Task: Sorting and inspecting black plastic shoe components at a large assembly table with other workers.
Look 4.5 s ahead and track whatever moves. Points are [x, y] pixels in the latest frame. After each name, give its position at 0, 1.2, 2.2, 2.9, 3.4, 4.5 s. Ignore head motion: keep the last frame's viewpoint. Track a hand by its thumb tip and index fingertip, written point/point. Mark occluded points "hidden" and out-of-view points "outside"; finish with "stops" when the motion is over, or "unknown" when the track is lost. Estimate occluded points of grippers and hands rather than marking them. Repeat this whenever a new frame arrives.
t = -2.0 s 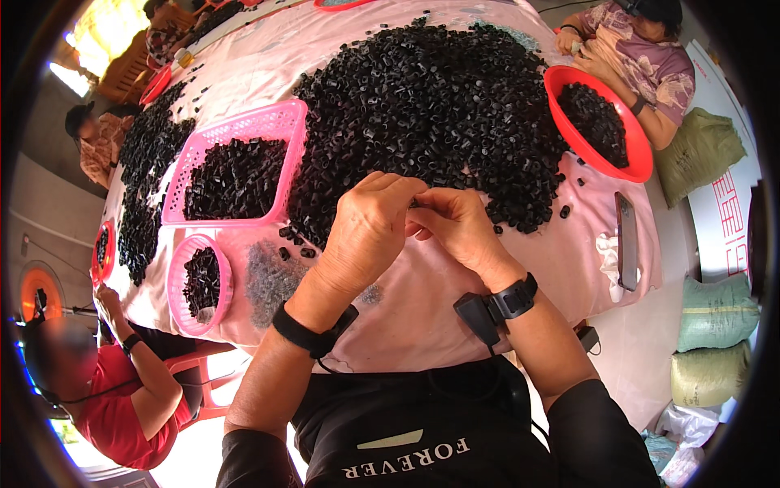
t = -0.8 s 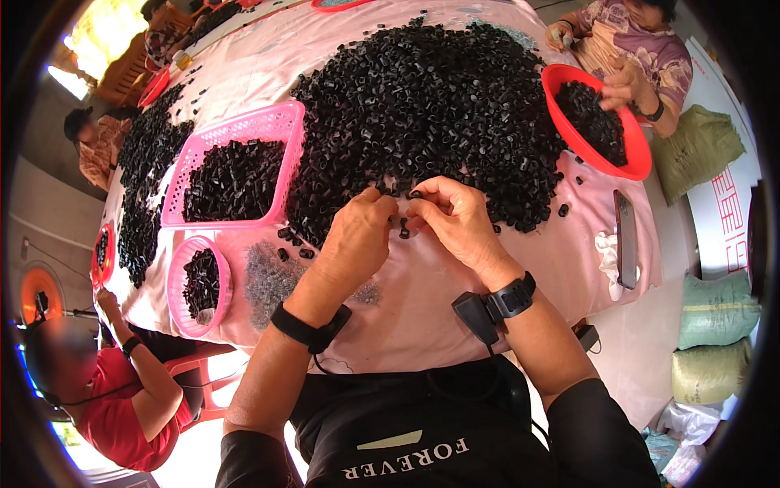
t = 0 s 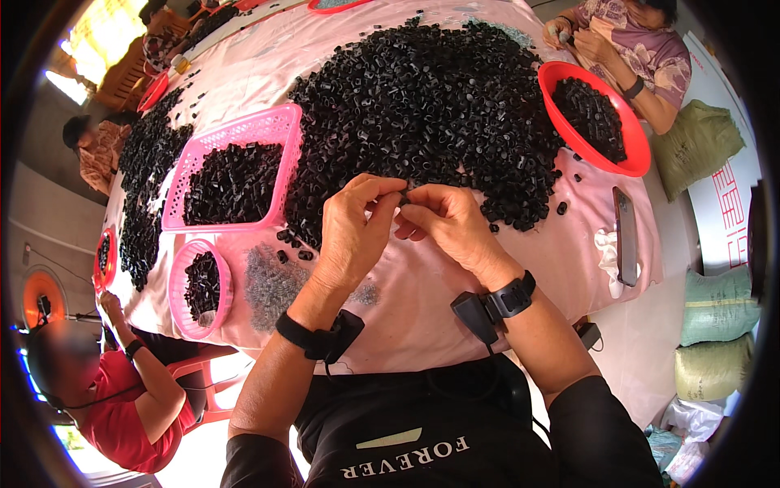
small black plastic piece: [403, 199] [408, 196] hidden [410, 202] hidden [339, 171]
left hand: [391, 198]/[399, 185] [409, 220]/[408, 184] [405, 220]/[405, 194] [406, 216]/[403, 181] [409, 214]/[410, 181] [351, 179]/[339, 167]
right hand: [403, 209]/[398, 210] [408, 200]/[401, 209] [409, 205]/[406, 206] [413, 192]/[403, 213] [412, 193]/[401, 208] [429, 175]/[414, 192]

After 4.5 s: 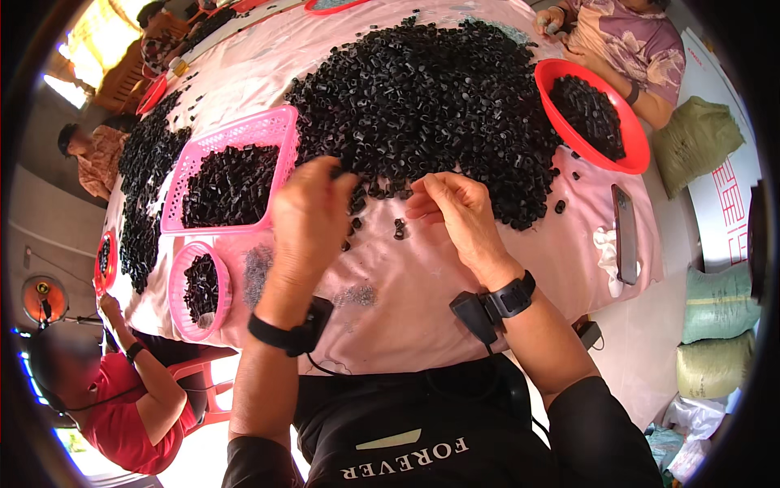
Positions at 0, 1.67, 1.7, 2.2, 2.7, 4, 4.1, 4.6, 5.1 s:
left hand: [347, 180]/[335, 168] [361, 275]/[367, 270] [361, 272]/[367, 267] [369, 274]/[370, 267] [378, 238]/[380, 228] [379, 238]/[374, 242] [377, 235]/[369, 244] [368, 224]/[367, 223] [384, 216]/[394, 210]
right hand: [425, 175]/[411, 192] [397, 221]/[396, 217] [397, 220]/[396, 217] [398, 219]/[399, 213] [391, 240]/[389, 228] [395, 246]/[392, 237] [394, 245]/[393, 234] [390, 243]/[386, 229] [390, 232]/[387, 233]

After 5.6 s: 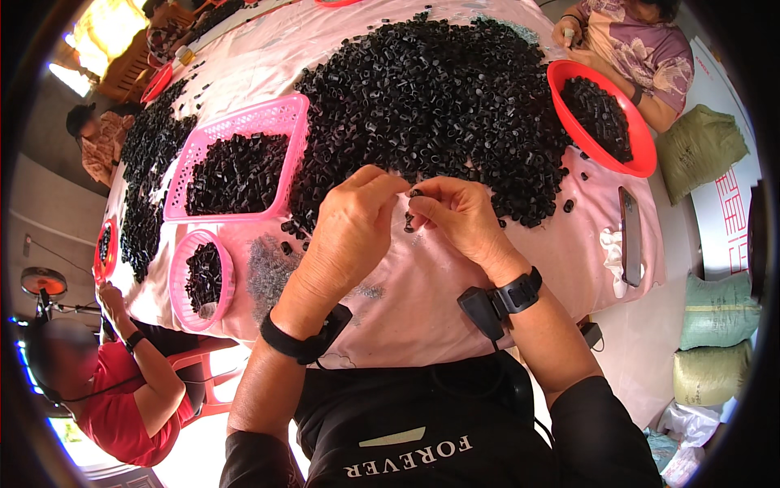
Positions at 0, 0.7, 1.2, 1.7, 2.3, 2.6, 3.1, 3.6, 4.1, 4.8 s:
left hand: [391, 194]/[404, 186] [365, 216]/[372, 208] [388, 205]/[403, 192] [392, 199]/[407, 188] [398, 199]/[402, 190] [397, 197]/[410, 189] [416, 218]/[413, 181] [416, 215]/[416, 188] [268, 152]/[257, 133] [348, 239]/[356, 224]
right hand: [410, 200]/[406, 201] [412, 204]/[406, 197] [409, 206]/[405, 202] [406, 210]/[403, 205] [405, 214]/[401, 205] [411, 202]/[401, 203] [415, 193]/[407, 204] [415, 196]/[408, 209] [427, 175]/[418, 190] [410, 198]/[403, 201]

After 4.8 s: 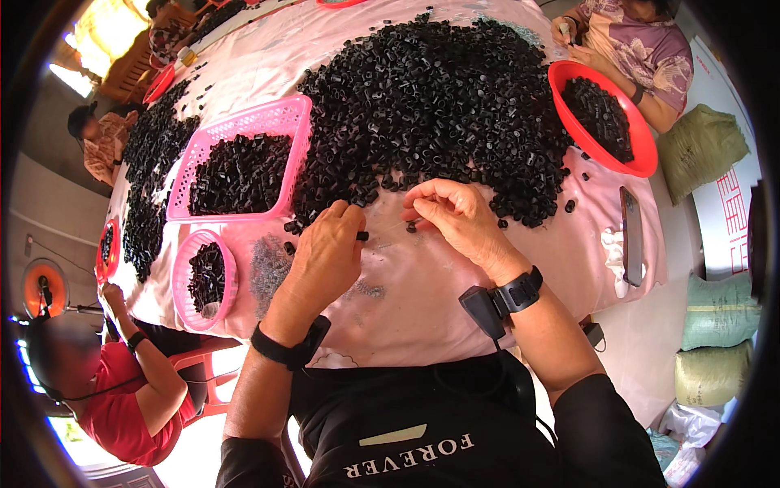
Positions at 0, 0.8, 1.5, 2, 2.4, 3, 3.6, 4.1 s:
small black plastic piece: [411, 227] [417, 205] [407, 214] [406, 212] [408, 214] [421, 192] stops
left hand: [351, 240]/[358, 224] [372, 245]/[376, 238] [393, 211]/[402, 205] [392, 210]/[405, 202] [391, 210]/[400, 202] [366, 206]/[376, 199] [336, 229]/[342, 222] [340, 225]/[346, 218]
right hand: [413, 198]/[405, 201] [411, 207]/[415, 204] [405, 224]/[401, 211] [408, 222]/[402, 211] [407, 225]/[403, 212] [413, 201]/[411, 197] [416, 199]/[413, 201] [416, 195]/[412, 199]

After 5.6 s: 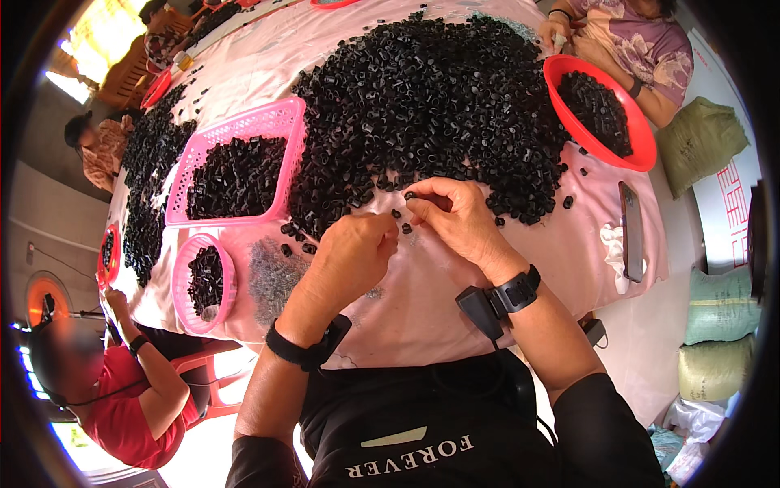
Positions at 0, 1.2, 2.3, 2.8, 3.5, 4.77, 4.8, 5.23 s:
small black plastic piece: hidden hidden hidden hidden [385, 221] [422, 190] stops
small black plastic piece: hidden hidden hidden hidden [341, 243] [407, 230] stops
left hand: [385, 238]/[388, 234] [395, 200]/[399, 187] [410, 220]/[408, 185] [402, 216]/[403, 188] [333, 247]/[338, 233] [375, 233]/[385, 224] [376, 233]/[386, 224] [400, 241]/[406, 234]
right hand: [408, 203]/[405, 200] [402, 213]/[395, 209] [408, 201]/[402, 212] [409, 198]/[403, 212] [408, 204]/[392, 200] [413, 195]/[416, 188] stops

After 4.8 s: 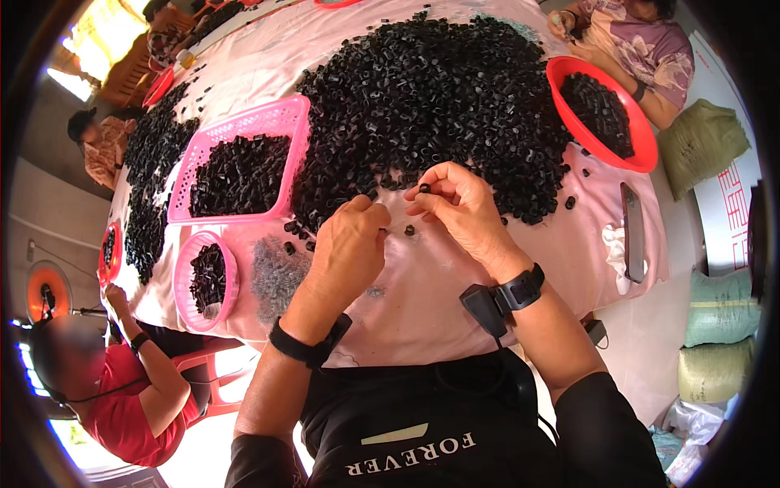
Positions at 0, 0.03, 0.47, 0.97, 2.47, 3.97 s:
small black plastic piece: [424, 189] [425, 187] [426, 185] [408, 205] stops
left hand: [377, 232]/[387, 223] [378, 232]/[388, 223] [402, 240]/[409, 233] [356, 225]/[357, 219] [368, 249]/[375, 243] [395, 202]/[405, 192]
right hand: [415, 195]/[418, 187] [416, 193]/[421, 186] [417, 189]/[422, 184] [405, 210]/[401, 203] [402, 219]/[399, 215] [402, 217]/[395, 214]

